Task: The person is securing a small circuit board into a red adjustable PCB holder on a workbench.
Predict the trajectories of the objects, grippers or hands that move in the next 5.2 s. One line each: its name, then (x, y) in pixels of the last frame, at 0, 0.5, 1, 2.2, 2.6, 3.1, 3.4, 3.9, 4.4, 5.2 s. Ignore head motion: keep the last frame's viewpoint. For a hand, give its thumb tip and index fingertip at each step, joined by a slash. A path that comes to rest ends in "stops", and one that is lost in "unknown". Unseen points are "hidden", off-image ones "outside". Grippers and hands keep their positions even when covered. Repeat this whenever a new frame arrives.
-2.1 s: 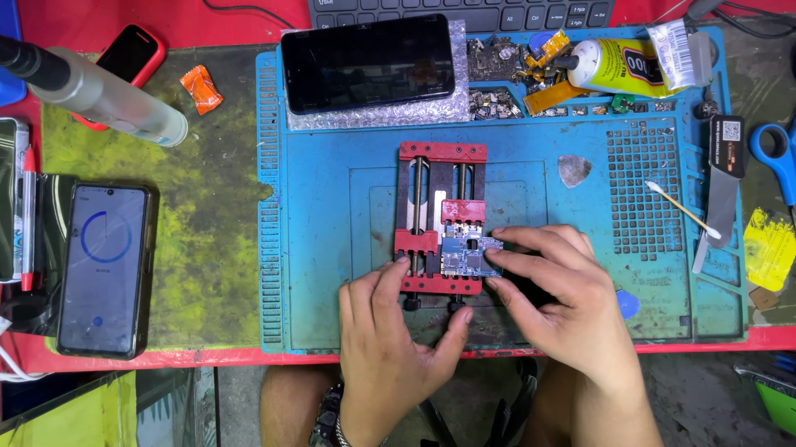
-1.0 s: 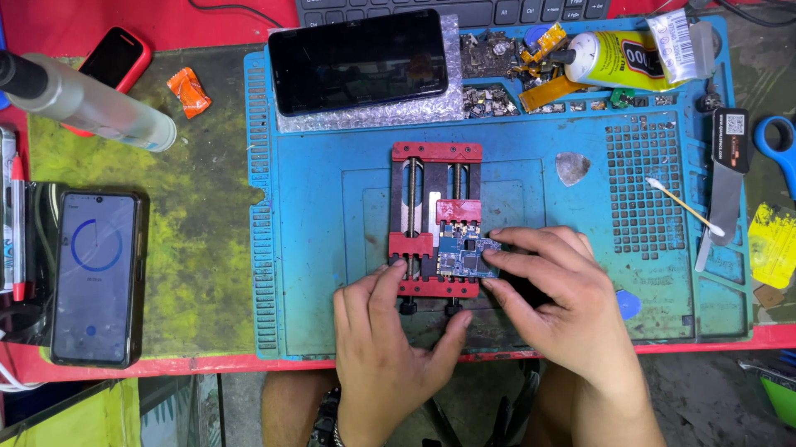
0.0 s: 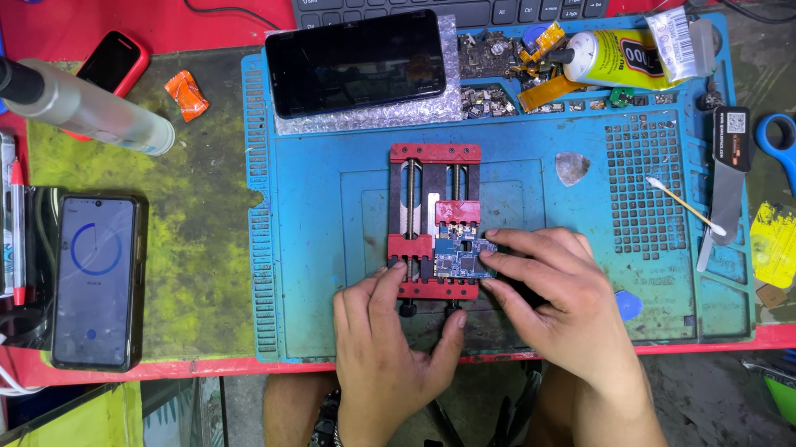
left hand: (458, 314)/(398, 265) (462, 313)/(398, 265) (460, 312)/(398, 265) (457, 312)/(398, 265) (462, 311)/(399, 266) (462, 313)/(399, 266) (463, 312)/(398, 266) (463, 312)/(400, 266) (464, 311)/(399, 266) (478, 310)/(400, 264)

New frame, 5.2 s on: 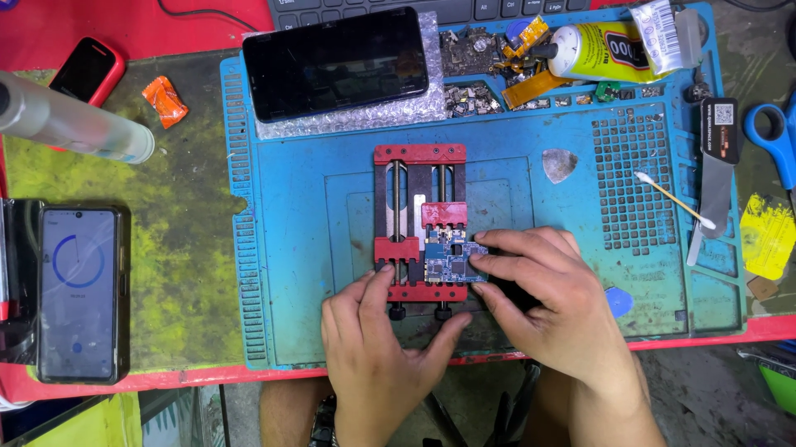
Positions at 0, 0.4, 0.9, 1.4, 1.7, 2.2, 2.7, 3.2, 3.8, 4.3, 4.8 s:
left hand: (466, 312)/(385, 268) (455, 322)/(384, 267) (463, 308)/(386, 268) (456, 318)/(384, 268) (462, 304)/(383, 265) (462, 304)/(386, 264) (450, 308)/(385, 264) (470, 321)/(387, 267) (436, 308)/(382, 270) (458, 313)/(392, 268) (427, 311)/(378, 272)

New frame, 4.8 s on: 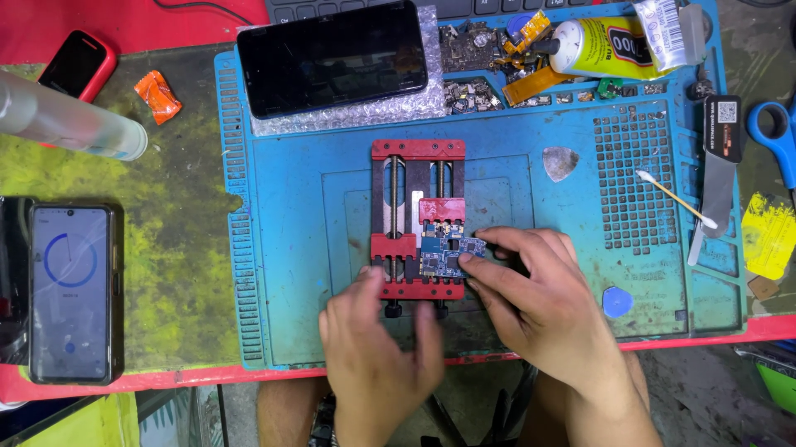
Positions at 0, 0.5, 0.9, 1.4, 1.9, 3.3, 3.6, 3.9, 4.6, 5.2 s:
left hand: (424, 311)/(375, 271) (457, 310)/(376, 270) (453, 309)/(377, 269) (425, 308)/(374, 268) (450, 316)/(379, 269) (458, 305)/(374, 268) (446, 308)/(371, 267) (467, 313)/(374, 266) (456, 304)/(373, 265) (452, 308)/(377, 266)

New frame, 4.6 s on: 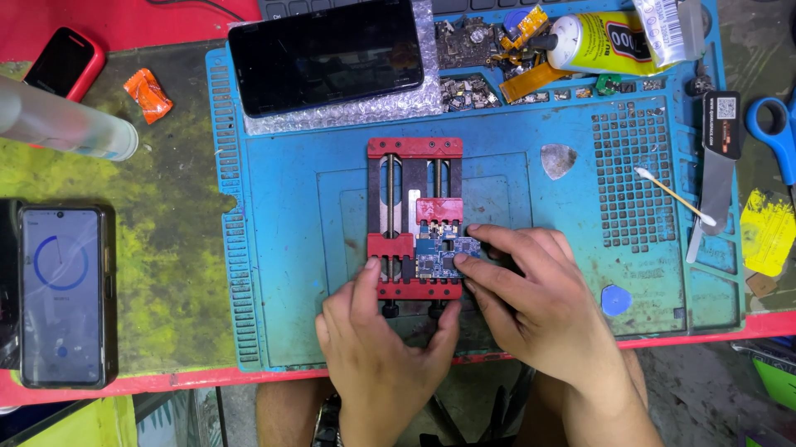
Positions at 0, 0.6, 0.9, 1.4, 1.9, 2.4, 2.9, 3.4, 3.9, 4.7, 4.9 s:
small blue circuit board: (444, 253) (444, 256) (442, 254) (443, 253) (421, 274) (401, 303) stops
red adjustable PCB holder: (414, 219) (414, 219) (413, 218) (414, 217) (405, 228) (396, 254) stops
left hand: (453, 304)/(369, 266) (449, 308)/(373, 267) (455, 304)/(373, 266) (458, 300)/(375, 263) (411, 319)/(353, 277) (380, 355)/(351, 329) (375, 345)/(360, 339) (371, 347)/(356, 348) (375, 347)/(356, 328) (374, 345)/(361, 344) (374, 347)/(357, 335)
right hand: (473, 280)/(460, 265) (474, 280)/(460, 268) (471, 280)/(458, 265) (472, 280)/(459, 265) (472, 297)/(470, 261) (454, 290)/(440, 259) stops

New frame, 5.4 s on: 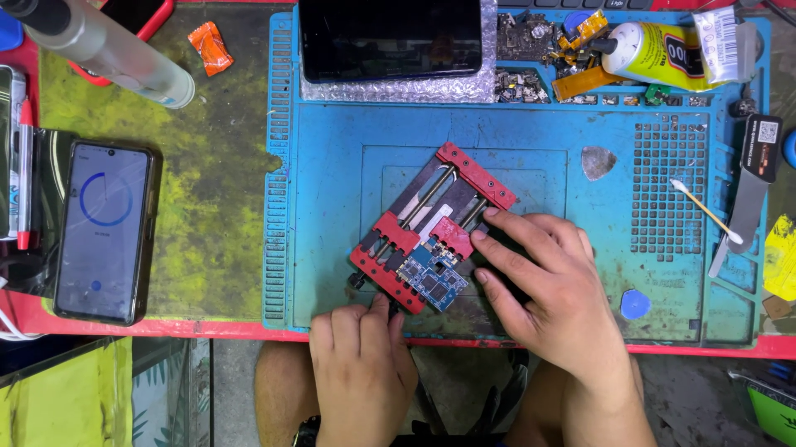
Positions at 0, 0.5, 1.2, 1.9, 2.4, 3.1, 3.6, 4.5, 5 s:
small blue circuit board: (433, 276) (433, 276) (433, 276) (462, 274) (512, 257) (514, 257) (513, 257) (492, 231) (487, 231)
red adjustable PCB holder: (432, 228) (432, 226) (431, 227) (448, 228) (483, 222) (483, 220) (483, 220) (473, 186) (473, 187)
left hand: (397, 318)/(383, 300) (398, 316)/(384, 311) (401, 315)/(385, 308) (441, 323)/(421, 312) (545, 334)/(511, 273) (528, 307)/(512, 256) (527, 306)/(509, 254) (510, 265)/(441, 204) (509, 265)/(441, 196)
right hand: (480, 272)/(473, 240) (479, 271)/(472, 241) (481, 269)/(472, 240) (501, 262)/(507, 222) (568, 244)/(536, 224) (535, 261)/(531, 258) (537, 264)/(535, 263) (526, 268)/(520, 206) (531, 261)/(530, 193)

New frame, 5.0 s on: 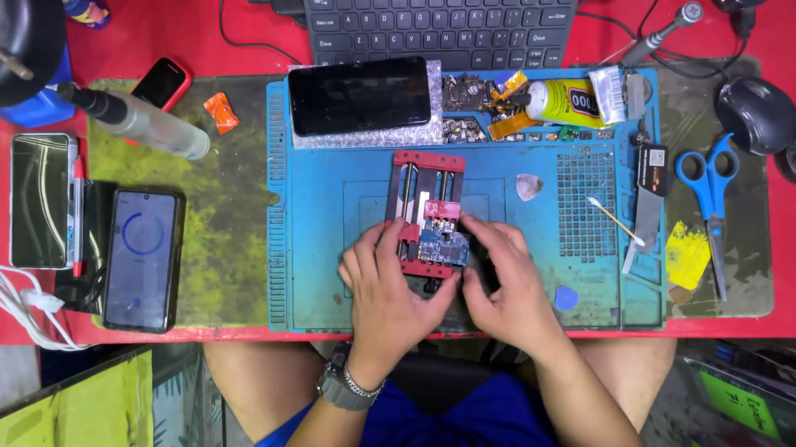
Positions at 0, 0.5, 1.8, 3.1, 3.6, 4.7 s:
small blue circuit board: (443, 246) (443, 246) (443, 246) (443, 246) (442, 245) (422, 269)
red adjustable PCB holder: (424, 214) (420, 223) (419, 227) (420, 222) (421, 220) (427, 243)
left hand: (456, 272)/(400, 222) (450, 289)/(394, 234) (452, 291)/(395, 235) (455, 284)/(398, 238) (454, 282)/(405, 237) (405, 305)/(392, 235)
right hand: (472, 269)/(466, 217) (468, 276)/(459, 230) (461, 280)/(445, 244) (464, 269)/(463, 238) (464, 268)/(448, 262) (475, 257)/(440, 181)

